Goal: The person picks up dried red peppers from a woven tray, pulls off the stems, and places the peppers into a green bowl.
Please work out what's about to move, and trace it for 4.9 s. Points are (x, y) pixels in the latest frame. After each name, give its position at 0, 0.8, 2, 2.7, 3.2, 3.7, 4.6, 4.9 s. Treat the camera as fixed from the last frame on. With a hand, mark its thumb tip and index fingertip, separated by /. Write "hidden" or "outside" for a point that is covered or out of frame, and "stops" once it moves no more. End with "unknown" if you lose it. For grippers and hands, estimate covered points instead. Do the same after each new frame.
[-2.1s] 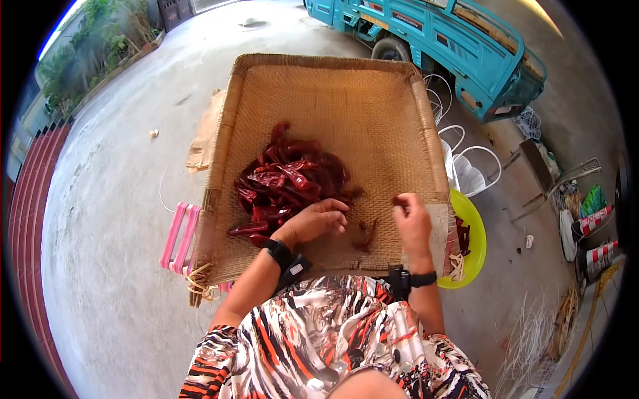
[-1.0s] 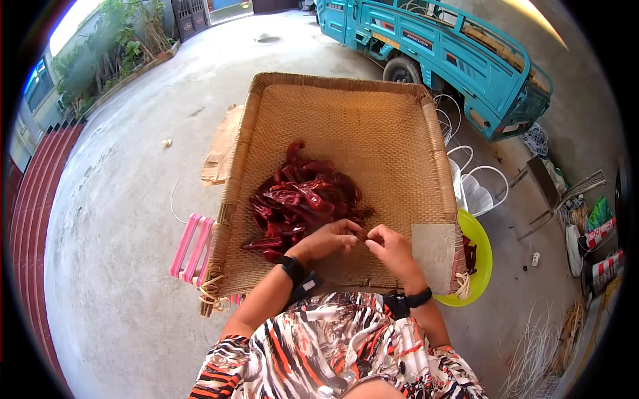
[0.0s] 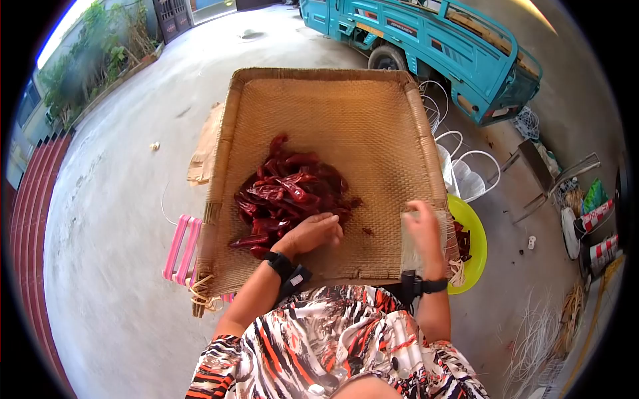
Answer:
small dried red pepper: (352, 203) (353, 212) (463, 214) hidden hidden hidden hidden hidden
dried red pepper: hidden hidden hidden (340, 175) (355, 210) (352, 218) hidden hidden
right hand: (405, 216)/(410, 203) (361, 219)/(363, 212) (466, 220)/(473, 217) (341, 180)/(347, 169) (357, 211)/(356, 207) (352, 224)/(350, 218) (426, 210)/(431, 200) (350, 203)/(353, 192)

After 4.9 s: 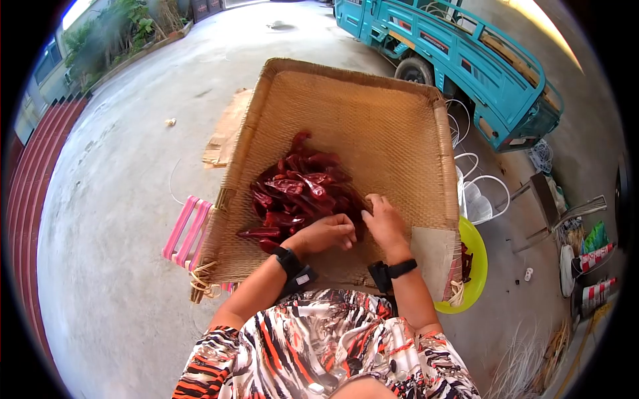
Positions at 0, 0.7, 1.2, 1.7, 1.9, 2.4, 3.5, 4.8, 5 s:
dried red pepper: (363, 204) (361, 231) (465, 241) hidden hidden hidden hidden hidden hidden
small dried red pepper: hidden hidden (356, 226) (358, 228) (371, 229) (467, 235) hidden hidden hidden
small dried red pepper: hidden hidden hidden hidden (355, 226) (355, 226) (367, 219) hidden hidden
left hand: (351, 226)/(353, 230) (351, 223)/(355, 228) (343, 208)/(340, 232) (340, 206)/(335, 229) (344, 211)/(340, 232) (343, 209)/(338, 232) (349, 219)/(346, 227) (337, 214)/(331, 230) (332, 210)/(327, 227)
right hand: (366, 209)/(370, 199) (369, 238)/(369, 229) (475, 239)/(483, 234) (357, 234)/(361, 226) (364, 234)/(367, 227) (464, 234)/(471, 228) (366, 227)/(372, 216) (422, 233)/(426, 226) (371, 236)/(375, 230)

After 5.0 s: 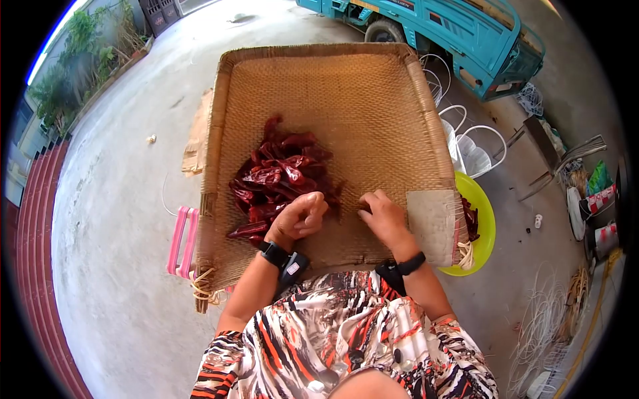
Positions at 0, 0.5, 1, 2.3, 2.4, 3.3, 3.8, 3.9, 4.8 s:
small dried red pepper: (338, 191) (341, 189) (342, 206) hidden hidden hidden hidden hidden hidden
dried red pepper: hidden hidden hidden (317, 178) (328, 188) (356, 206) (402, 181) (457, 181) hidden
broad dried red pepper: hidden hidden hidden hidden hidden (329, 193) (334, 192) (334, 191) (345, 215)
left hand: (312, 193)/(311, 211) (317, 194)/(316, 205) (334, 202)/(332, 206) (332, 219)/(330, 237) (333, 216)/(334, 232) (335, 209)/(338, 218) (334, 206)/(346, 210) (335, 206)/(347, 209) (342, 229)/(345, 240)
right hand: (362, 210)/(365, 204) (347, 192)/(346, 187) (343, 206)/(344, 202) (322, 195)/(326, 188) (336, 198)/(342, 193) (359, 200)/(356, 198) (417, 186)/(412, 186) (454, 190)/(446, 188) (354, 199)/(347, 213)

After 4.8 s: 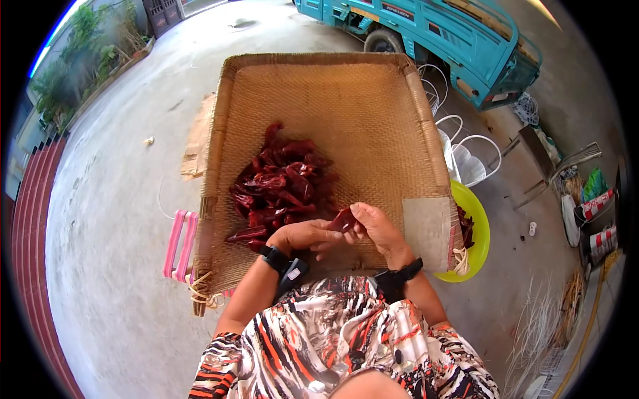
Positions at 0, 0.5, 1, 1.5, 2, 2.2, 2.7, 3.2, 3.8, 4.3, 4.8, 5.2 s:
broad dried red pepper: (343, 220) (465, 196) hidden hidden hidden hidden hidden hidden hidden hidden hidden hidden
dried red pepper: hidden hidden hidden hidden hidden hidden (366, 189) (383, 193) (350, 214) hidden hidden hidden
dried red pepper: hidden hidden hidden hidden hidden hidden hidden hidden hidden (362, 202) (367, 206) (349, 216)
left hand: (341, 234)/(343, 245) (341, 226)/(349, 225) (341, 224)/(346, 226) (344, 226)/(350, 230) (343, 227)/(349, 234) (341, 229)/(348, 237) (326, 210)/(340, 222) (328, 194)/(333, 192) (341, 208)/(345, 217) (325, 200)/(332, 200) (334, 213)/(340, 209) (336, 222)/(338, 219)
right hand: (353, 205)/(346, 219) (468, 205)/(462, 202) (347, 160)/(339, 157) (258, 149)/(261, 133) (280, 165)/(293, 163) (302, 170)/(311, 175) (360, 164)/(354, 163) (388, 176)/(385, 170) (364, 203)/(357, 211) (444, 199)/(437, 196) (367, 202)/(371, 191) (357, 213)/(358, 202)

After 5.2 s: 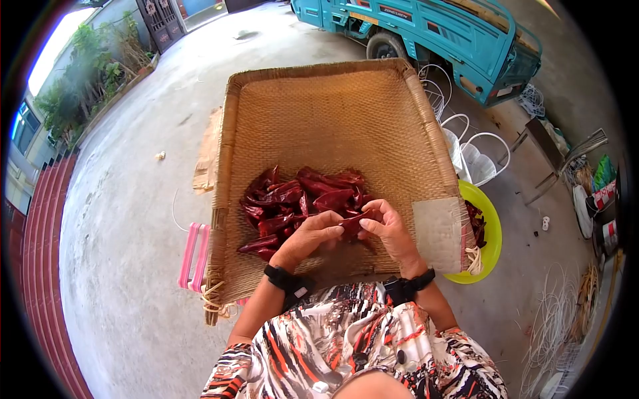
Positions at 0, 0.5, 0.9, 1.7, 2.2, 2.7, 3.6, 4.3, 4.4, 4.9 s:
dried red pepper: (354, 223) (446, 186) hidden hidden hidden hidden hidden hidden hidden hidden
large glossy dried red pepper: (333, 199) (333, 198) (341, 198) (453, 190) hidden hidden hidden hidden hidden hidden
long dried red pepper: hidden hidden hidden hidden (332, 199) (364, 216) hidden hidden hidden hidden
dried red pepper: hidden hidden hidden hidden hidden hidden (359, 215) (359, 223) (358, 223) (468, 190)
left hand: (342, 230)/(345, 227) (324, 208)/(316, 192) (328, 213)/(322, 200) (330, 205)/(331, 192) (329, 201)/(337, 188) (349, 204)/(348, 201) (347, 218)/(350, 209) (347, 217)/(348, 217) (344, 217)/(346, 218) (337, 214)/(341, 211)
right hand: (363, 220)/(363, 209) (454, 199)/(449, 195) (428, 201)/(419, 197) (459, 201)/(455, 197) (438, 204)/(427, 201) (367, 227)/(365, 213) (385, 209)/(398, 203) (358, 232)/(359, 219) (359, 235)/(361, 223) (467, 195)/(457, 190)

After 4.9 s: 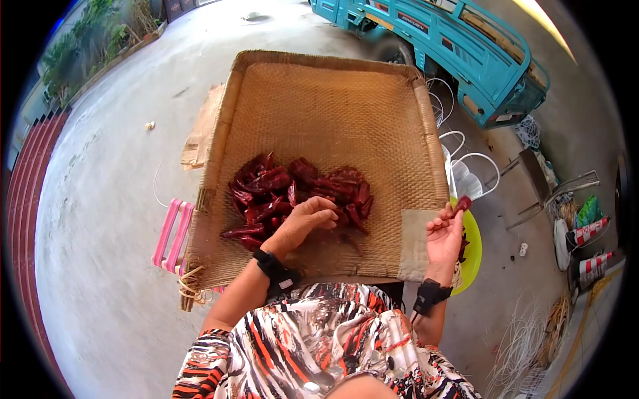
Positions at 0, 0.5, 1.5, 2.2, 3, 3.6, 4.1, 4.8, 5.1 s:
dried red pepper: hidden hidden hidden (366, 208) (337, 223) hidden hidden hidden hidden
wrinkled dried red pepper: hidden hidden hidden (347, 177) (347, 177) (347, 177) (338, 181) (357, 187) (350, 188)
left hand: (330, 210)/(334, 208) (326, 209)/(331, 205) (328, 211)/(335, 207) (327, 210)/(334, 206) (329, 218)/(331, 220) (328, 212)/(333, 208) stops
right hand: (460, 211)/(451, 205) (361, 199)/(364, 189) (386, 209)/(381, 206) (372, 210)/(370, 197) (341, 235)/(342, 227) (456, 206)/(447, 200) (339, 191)/(339, 176) (356, 209)/(362, 203) (349, 197)/(352, 196)

